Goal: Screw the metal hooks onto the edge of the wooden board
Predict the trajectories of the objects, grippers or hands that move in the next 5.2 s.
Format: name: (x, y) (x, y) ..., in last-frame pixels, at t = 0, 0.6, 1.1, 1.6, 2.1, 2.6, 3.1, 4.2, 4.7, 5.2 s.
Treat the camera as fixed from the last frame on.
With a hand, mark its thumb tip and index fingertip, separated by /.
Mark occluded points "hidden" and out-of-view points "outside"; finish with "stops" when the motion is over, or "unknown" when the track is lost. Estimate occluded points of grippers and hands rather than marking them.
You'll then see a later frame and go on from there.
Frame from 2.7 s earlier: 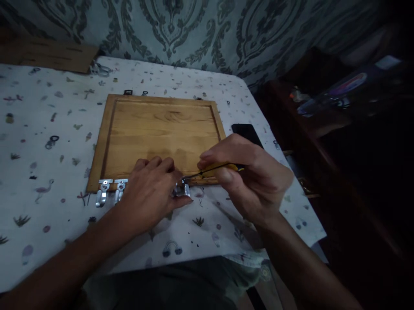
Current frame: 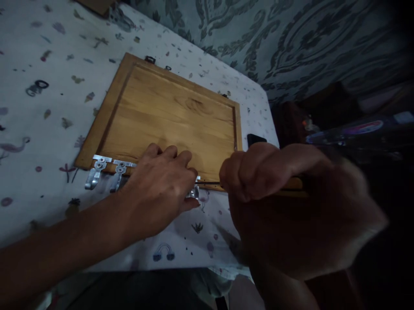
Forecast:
yellow-handled screwdriver: (236, 184) (219, 186) (222, 189) (226, 184) (226, 185) (238, 183) hidden (243, 179) (218, 183) (218, 184)

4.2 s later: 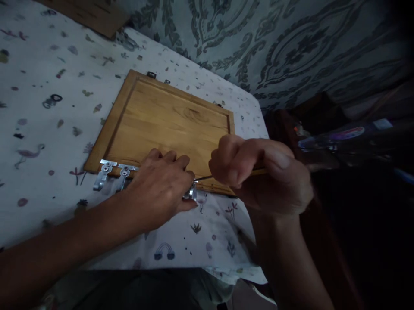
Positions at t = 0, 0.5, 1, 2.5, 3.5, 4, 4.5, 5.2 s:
yellow-handled screwdriver: (226, 175) (209, 179) (210, 180) (218, 184) (220, 180) (231, 185) (218, 190) (214, 188)
right hand: (273, 144)/(234, 183) (269, 136)/(258, 196) (276, 123)/(262, 185) unknown

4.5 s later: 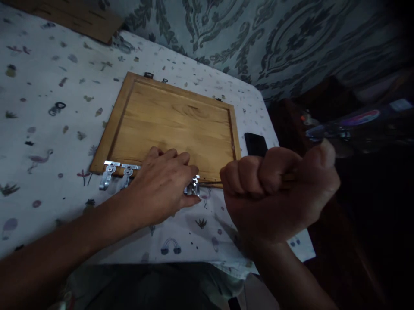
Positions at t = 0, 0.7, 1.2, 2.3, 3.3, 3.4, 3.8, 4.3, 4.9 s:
yellow-handled screwdriver: (217, 183) (212, 181) (225, 177) (209, 183) (211, 175) (210, 175) (218, 177) (204, 176) (231, 171)
right hand: (306, 126)/(286, 191) (296, 129)/(277, 194) (273, 149)/(237, 190) (255, 142)/(281, 198) (251, 126)/(280, 184) (248, 128)/(278, 183) (242, 147)/(235, 192) (284, 127)/(269, 168) (268, 120)/(264, 130)

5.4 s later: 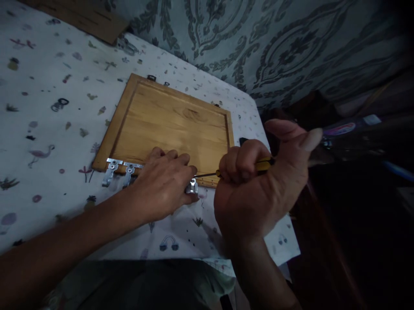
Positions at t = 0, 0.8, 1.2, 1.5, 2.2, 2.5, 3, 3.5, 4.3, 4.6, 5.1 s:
yellow-handled screwdriver: (230, 171) (208, 173) (208, 172) (210, 176) (220, 177) (213, 179) (211, 178) (206, 178) (207, 176) (203, 174) (211, 178)
right hand: (310, 122)/(270, 131) (252, 154)/(258, 185) (258, 122)/(260, 169) (258, 124)/(261, 177) (280, 127)/(294, 183) (258, 138)/(275, 189) (262, 135)/(273, 190) (254, 139)/(271, 193) (252, 139)/(274, 182) (257, 136)/(266, 175) (295, 128)/(259, 193)

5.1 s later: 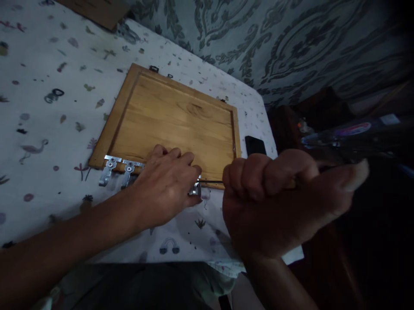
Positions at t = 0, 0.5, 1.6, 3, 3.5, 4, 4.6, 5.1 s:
yellow-handled screwdriver: (220, 182) (238, 180) (259, 183) (218, 178) (216, 180) (250, 173) (239, 177) (247, 180)
right hand: (335, 126)/(277, 202) (296, 189)/(284, 224) (309, 145)/(313, 157) (296, 119)/(291, 189) (307, 124)/(274, 200) unknown

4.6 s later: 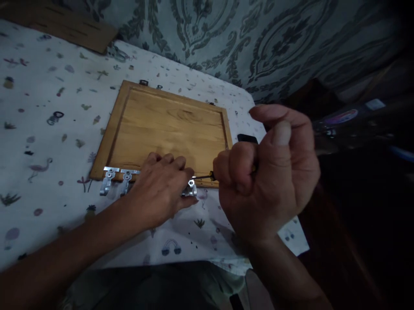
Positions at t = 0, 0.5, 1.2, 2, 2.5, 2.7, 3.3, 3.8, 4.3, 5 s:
yellow-handled screwdriver: (215, 176) (223, 177) (230, 177) (203, 174) (210, 176) (209, 177) (222, 182) (218, 184) (212, 180) (199, 182)
right hand: (277, 117)/(265, 124) (287, 114)/(270, 117) (243, 139)/(218, 153) (254, 130)/(248, 186) (285, 118)/(249, 181) (271, 128)/(250, 188) (299, 131)/(292, 192) (298, 131)/(279, 195) (300, 123)/(264, 191) (262, 158)/(253, 209)

